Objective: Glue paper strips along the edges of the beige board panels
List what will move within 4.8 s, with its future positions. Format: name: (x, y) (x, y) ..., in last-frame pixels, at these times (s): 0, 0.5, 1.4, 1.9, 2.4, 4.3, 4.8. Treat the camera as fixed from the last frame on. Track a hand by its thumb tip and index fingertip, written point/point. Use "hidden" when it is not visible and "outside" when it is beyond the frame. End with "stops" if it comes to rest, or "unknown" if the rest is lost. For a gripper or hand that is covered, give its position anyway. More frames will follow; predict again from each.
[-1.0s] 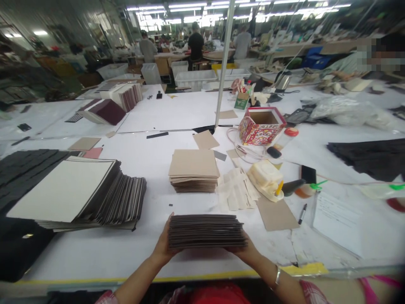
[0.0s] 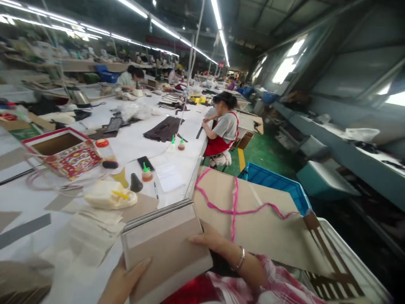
stack of dark-edged beige panels: (166, 252) (239, 224) (235, 220) hidden hidden hidden hidden
left hand: (145, 258)/(138, 247) (230, 214)/(224, 213) unknown
right hand: (193, 243)/(189, 226) (253, 225)/(249, 226) (245, 219)/(245, 223) unknown

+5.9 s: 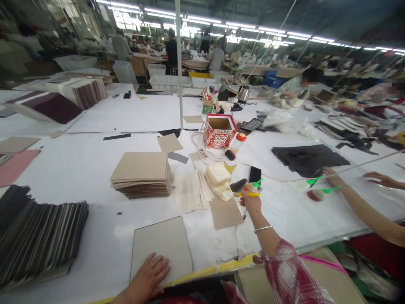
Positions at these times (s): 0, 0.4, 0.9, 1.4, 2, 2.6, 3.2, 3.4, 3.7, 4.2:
yellow glue brush: (248, 194) (229, 205) (173, 179) (109, 149) (160, 137) (158, 162) (162, 183) (170, 198) (186, 224) (177, 232)
pale panel with dark edges: (161, 251) (159, 240) stops
beige cardboard sheet: (140, 165) (140, 165) (140, 165) (140, 165) (140, 165) (139, 165) (108, 151) (135, 181) (157, 225) (159, 235)
left hand: (161, 293)/(173, 267) (158, 280)/(166, 262) (152, 242)/(156, 225) (147, 176)/(150, 173) (150, 175)/(150, 171) (150, 178)/(147, 174) (80, 165)/(84, 166) (101, 196)/(107, 197) (116, 235)/(122, 229) (133, 242)/(134, 249)
right hand: (244, 190)/(243, 194) (228, 203)/(227, 199) unknown

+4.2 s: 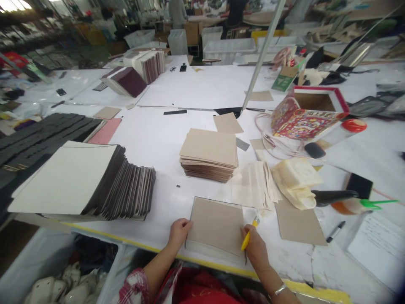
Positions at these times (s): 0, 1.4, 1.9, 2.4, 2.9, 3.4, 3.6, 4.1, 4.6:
yellow glue brush: (249, 236) (243, 229) (239, 226) (242, 241) (214, 203) (255, 214) (270, 212) (247, 229) (251, 223)
thin white paper strip: hidden hidden hidden hidden hidden hidden (226, 195) (230, 229) (221, 219)
left hand: (191, 222)/(191, 228) (191, 222)/(189, 225) (192, 227)/(199, 217) (129, 230)/(129, 216) (201, 238)/(202, 227) (212, 203)/(210, 201) (223, 192)/(221, 189) (226, 226)/(227, 228) (204, 216)/(202, 216)
right hand: (242, 230)/(243, 230) (242, 229)/(240, 226) (242, 228)/(238, 220) (238, 233)/(237, 222) (212, 202)/(212, 203) (246, 207)/(243, 203) (262, 203)/(258, 196) (238, 232)/(241, 226) (243, 220)/(246, 220)

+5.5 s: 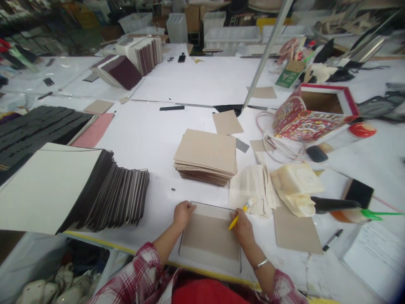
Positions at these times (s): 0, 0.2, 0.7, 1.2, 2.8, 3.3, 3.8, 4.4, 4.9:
yellow glue brush: (237, 219) (236, 218) (238, 218) (232, 236) (317, 200) (196, 126) (259, 124) (308, 214) (270, 213)
beige cardboard sheet: (206, 151) (206, 151) (206, 151) (206, 151) (206, 151) (206, 151) (206, 151) (204, 155) (208, 174)
left hand: (194, 206)/(191, 210) (195, 206)/(191, 211) (194, 209)/(192, 203) (102, 240)/(75, 232) (209, 222)/(215, 207) (219, 171)/(218, 162) (218, 171)/(218, 159) (217, 178)/(214, 166) (183, 190)/(176, 175)
right hand: (232, 214)/(233, 213) (234, 215)/(233, 213) (232, 216)/(234, 211) (219, 233)/(220, 219) (313, 191)/(289, 179) (189, 127)/(192, 131) (249, 122)/(248, 127) (294, 205)/(291, 192) (259, 202)/(259, 201)

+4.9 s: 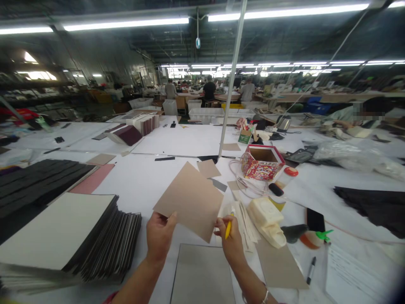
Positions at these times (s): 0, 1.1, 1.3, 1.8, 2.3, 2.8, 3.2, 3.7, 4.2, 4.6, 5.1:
yellow glue brush: (229, 226) (227, 275) (227, 272) (225, 274) (224, 270) (209, 269) (220, 256) (229, 253) (222, 236) (223, 223) (230, 247)
beige cardboard sheet: (189, 201) (200, 270) stops
thin white paper strip: hidden hidden hidden hidden hidden hidden hidden hidden hidden (218, 221) (215, 238)
left hand: (175, 211)/(171, 204) (174, 275)/(174, 284) (174, 275)/(174, 283) (175, 276)/(174, 285) (174, 276)/(172, 282) (179, 273)/(186, 260) (181, 285)/(186, 269) (185, 295)/(190, 277) (185, 292)/(191, 278) (185, 294)/(192, 279) (207, 272)/(204, 239)
right hand: (221, 219)/(223, 220) (226, 274)/(224, 269) (226, 273)/(224, 266) (228, 275)/(224, 268) (227, 272)/(224, 264) (208, 270)/(206, 268) (215, 257)/(213, 247) (222, 248)/(222, 251) (221, 238)/(220, 235) (222, 223)/(220, 220) (220, 246)/(223, 243)

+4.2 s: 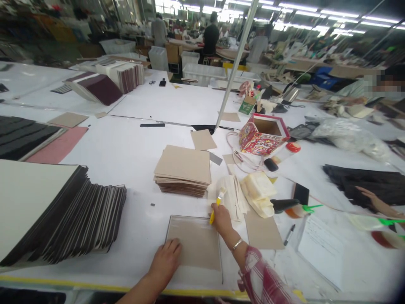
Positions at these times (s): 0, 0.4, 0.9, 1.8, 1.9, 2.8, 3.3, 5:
yellow glue brush: (215, 209) (218, 197) (228, 226) (218, 228) (217, 227) (216, 225) (212, 232) (306, 227)
pale panel with dark edges: (27, 204) (27, 204) (27, 204) (27, 204) (27, 204) (27, 204) (27, 204) (195, 252)
thin white paper strip: hidden (213, 195) (211, 216) (194, 221) (193, 221) (193, 222) (191, 221) hidden
left hand: (176, 259)/(182, 247) (175, 260)/(183, 247) (200, 248)/(198, 216) (174, 220)/(172, 218) (174, 220)/(172, 218) (175, 219)/(172, 215) (157, 233)/(163, 225) (177, 277)/(186, 274)
right hand: (215, 211)/(214, 208) (217, 198)/(215, 194) (217, 225)/(220, 221) (211, 225)/(213, 222) (212, 225)/(213, 221) (213, 224)/(214, 219) (214, 238)/(207, 225) (301, 221)/(290, 225)

